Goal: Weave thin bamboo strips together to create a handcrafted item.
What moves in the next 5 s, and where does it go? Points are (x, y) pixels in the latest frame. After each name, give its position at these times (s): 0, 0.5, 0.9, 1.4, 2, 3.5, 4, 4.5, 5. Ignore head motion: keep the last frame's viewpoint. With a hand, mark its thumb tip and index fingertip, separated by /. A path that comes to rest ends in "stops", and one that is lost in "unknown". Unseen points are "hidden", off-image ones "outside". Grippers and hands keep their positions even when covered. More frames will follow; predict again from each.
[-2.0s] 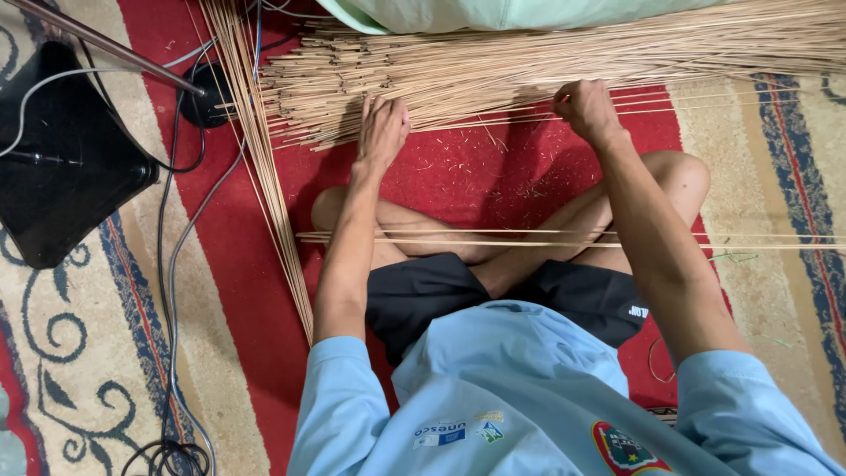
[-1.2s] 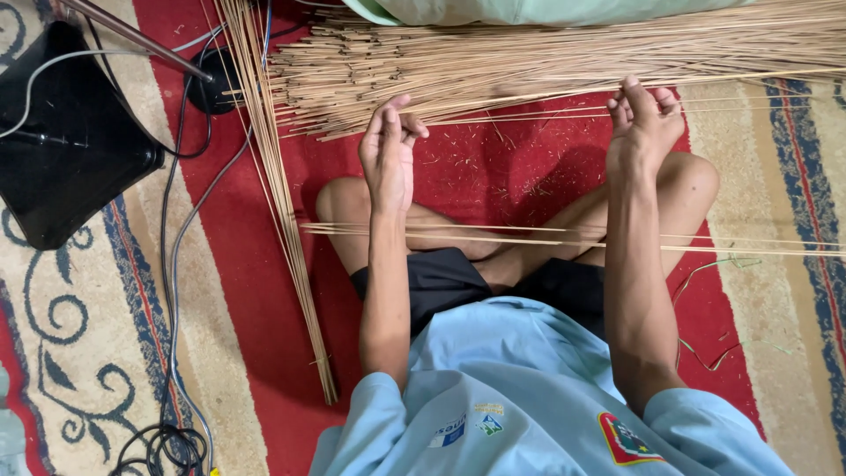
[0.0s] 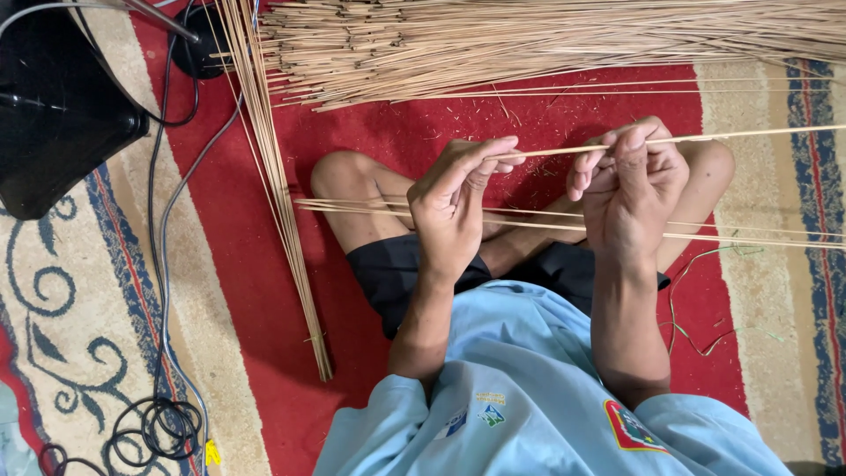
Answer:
left hand: (492, 155)/(514, 142) (505, 159)/(509, 144) (489, 147)/(504, 156) (523, 151)/(517, 140) (501, 129)/(509, 146) (526, 174)/(524, 177) (518, 163)/(518, 166) (511, 139)/(516, 134) (504, 133)/(516, 130)
right hand: (639, 132)/(612, 142) (636, 125)/(612, 134) (630, 123)/(608, 137) (638, 124)/(612, 134) (629, 138)/(606, 142) (626, 130)/(602, 135) (617, 125)/(602, 132) (624, 127)/(610, 134) (607, 133)/(602, 131)

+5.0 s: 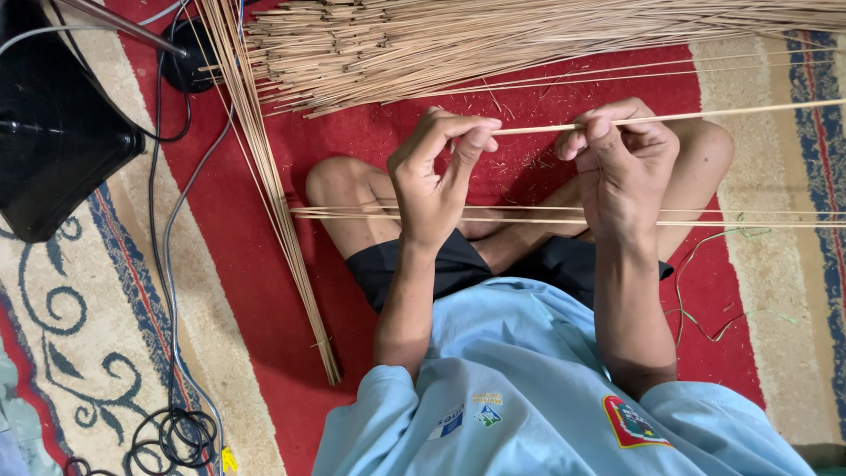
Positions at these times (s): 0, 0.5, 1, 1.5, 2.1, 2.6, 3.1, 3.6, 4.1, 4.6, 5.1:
thin bamboo strip: (654, 118) (639, 94) (649, 108) (647, 123) (656, 124) (658, 118) (654, 119) (653, 133) (650, 122) (653, 116) (645, 124)
left hand: (484, 127)/(496, 123) (436, 113)/(457, 113) (488, 139)/(494, 122) (485, 137)/(494, 132) (504, 149)/(503, 125) (508, 146)/(501, 156) (497, 118)/(494, 134) (503, 125)/(511, 133) (495, 149)/(501, 143) (507, 142)/(518, 125) (502, 126)/(512, 117)
right hand: (595, 119)/(590, 118) (546, 133)/(558, 126) (594, 111)/(582, 114) (595, 124)/(584, 131) (614, 131)/(604, 135) (595, 129)/(590, 134) (575, 144)/(574, 141) (541, 159)/(536, 151) (580, 134)/(582, 131) (598, 121)/(596, 118) (583, 128)/(577, 131)

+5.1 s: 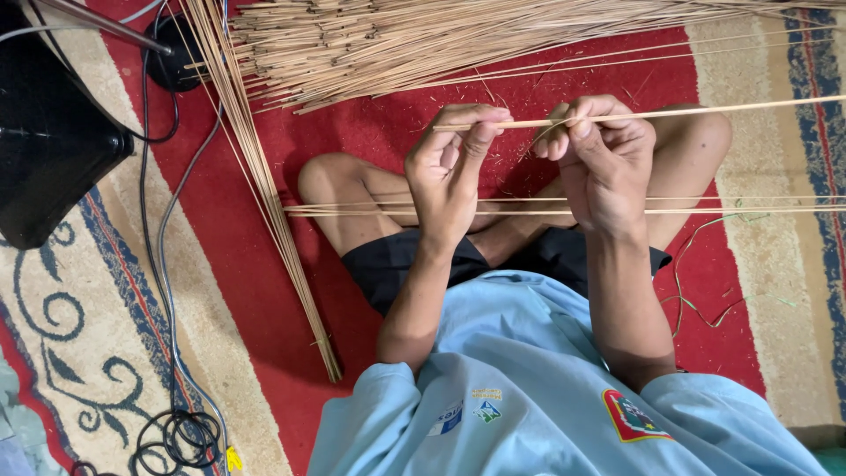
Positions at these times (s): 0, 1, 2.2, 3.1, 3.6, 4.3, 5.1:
thin bamboo strip: (640, 115) (637, 112) (630, 116) (624, 126) (650, 110) (635, 123) (652, 114)
left hand: (492, 121)/(503, 112) (420, 127)/(439, 166) (490, 138)/(503, 136) (480, 131)/(500, 123) (522, 155)/(541, 149) (491, 144)/(513, 136) (517, 157)/(539, 151)
right hand: (577, 120)/(571, 122) (583, 116)/(574, 112) (615, 110)/(585, 116) (594, 121)/(571, 124) (619, 100)/(565, 140) (547, 136)/(536, 145) (608, 106)/(573, 149)

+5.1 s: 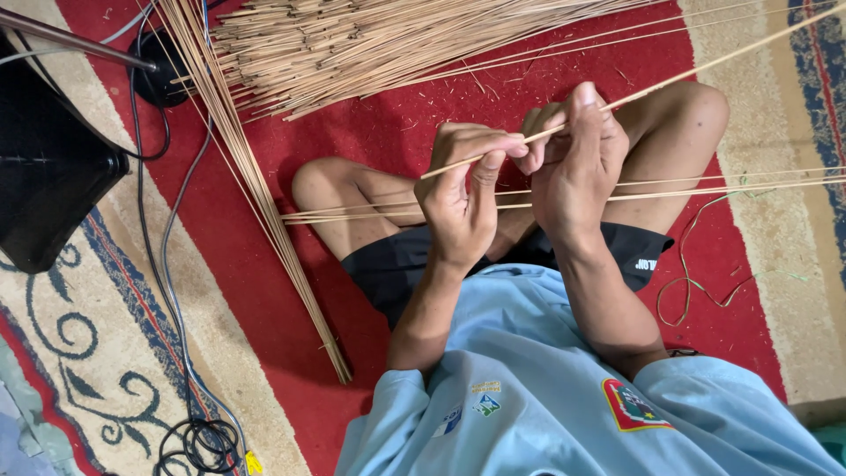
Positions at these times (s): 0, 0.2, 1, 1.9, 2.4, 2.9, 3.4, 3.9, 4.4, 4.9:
thin bamboo strip: (632, 98) (622, 111) (618, 94) (609, 150) (617, 136) (602, 97) (596, 91) (598, 94) (579, 89) (588, 106)
left hand: (493, 152)/(517, 144) (474, 142)/(496, 136) (466, 142)/(489, 131) (456, 140)/(480, 141) (481, 158)/(506, 152) (450, 150)/(471, 143) (457, 149)/(475, 140) (454, 156)/(474, 147) (414, 145)/(437, 136) (426, 142)/(449, 136)
right hand: (587, 92)/(555, 138) (535, 127)/(533, 113) (530, 116)/(517, 129) (524, 155)/(520, 151) (590, 153)/(584, 151) (602, 132)/(577, 45) (523, 123)/(516, 133) (518, 129)/(512, 143) (579, 118)/(567, 134) (510, 152)/(509, 102)

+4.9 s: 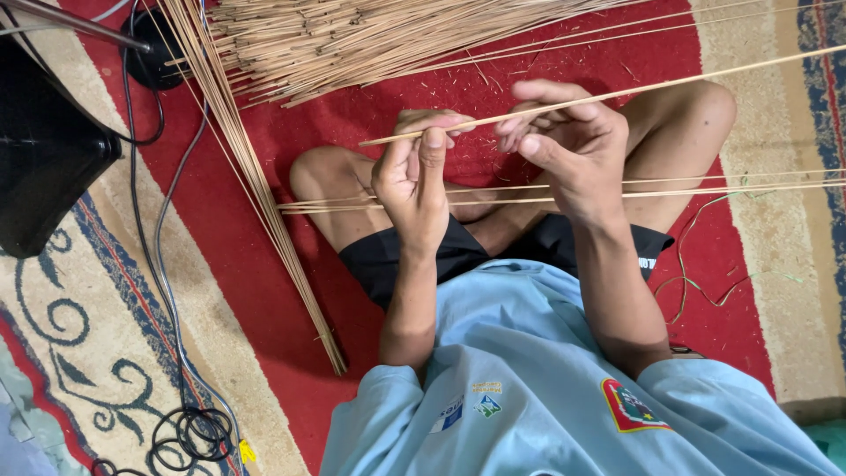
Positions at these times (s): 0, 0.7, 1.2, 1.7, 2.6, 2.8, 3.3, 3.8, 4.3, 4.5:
thin bamboo strip: (603, 97) (610, 105) (609, 100) (614, 88) (616, 95) (610, 94) (606, 95) (622, 93) stops
left hand: (434, 130)/(457, 124) (451, 129)/(475, 125) (453, 129)/(477, 122) (463, 137)/(488, 127) (461, 135)/(480, 111) (451, 131)/(477, 124) (447, 133)/(467, 126) (505, 131)/(486, 81) (478, 136)/(500, 127) (493, 138)/(512, 132)
right hand: (519, 143)/(519, 90) (513, 131)/(513, 122) (519, 139)/(516, 105) (534, 113)/(525, 130) (538, 126)/(536, 137) (542, 126)/(538, 139) (537, 137)/(529, 112) (571, 93)/(556, 94) (546, 115)/(536, 128) (552, 113)/(546, 127)

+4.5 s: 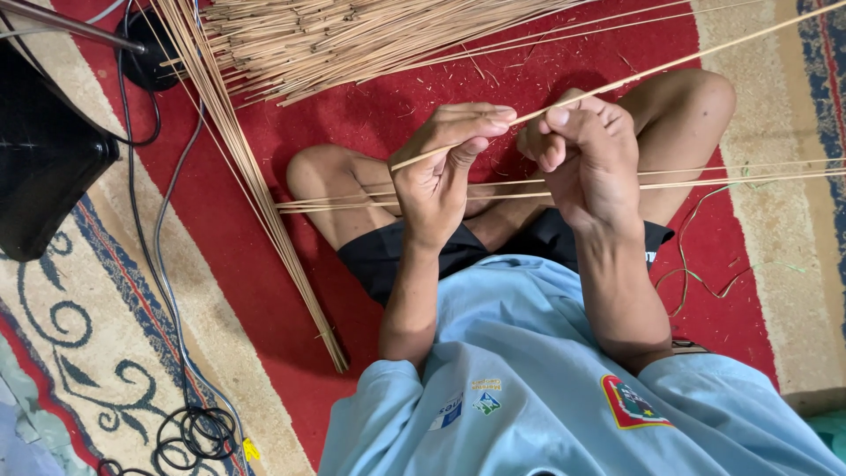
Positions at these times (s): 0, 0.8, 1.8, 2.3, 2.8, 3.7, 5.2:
thin bamboo strip: (616, 85) (614, 87) (614, 106) (603, 112) (603, 114) (606, 116) (596, 100)
left hand: (487, 136)/(507, 128) (482, 136)/(504, 125) (489, 148)/(509, 134) (461, 138)/(485, 133) (468, 143)/(495, 137) (464, 142)/(484, 138) (473, 132)/(467, 134)
right hand: (549, 108)/(542, 123) (551, 87)/(549, 121) (542, 117)/(541, 125) (502, 146)/(512, 118) (533, 136)/(523, 128) (513, 144)/(516, 133) (546, 141)/(546, 84)

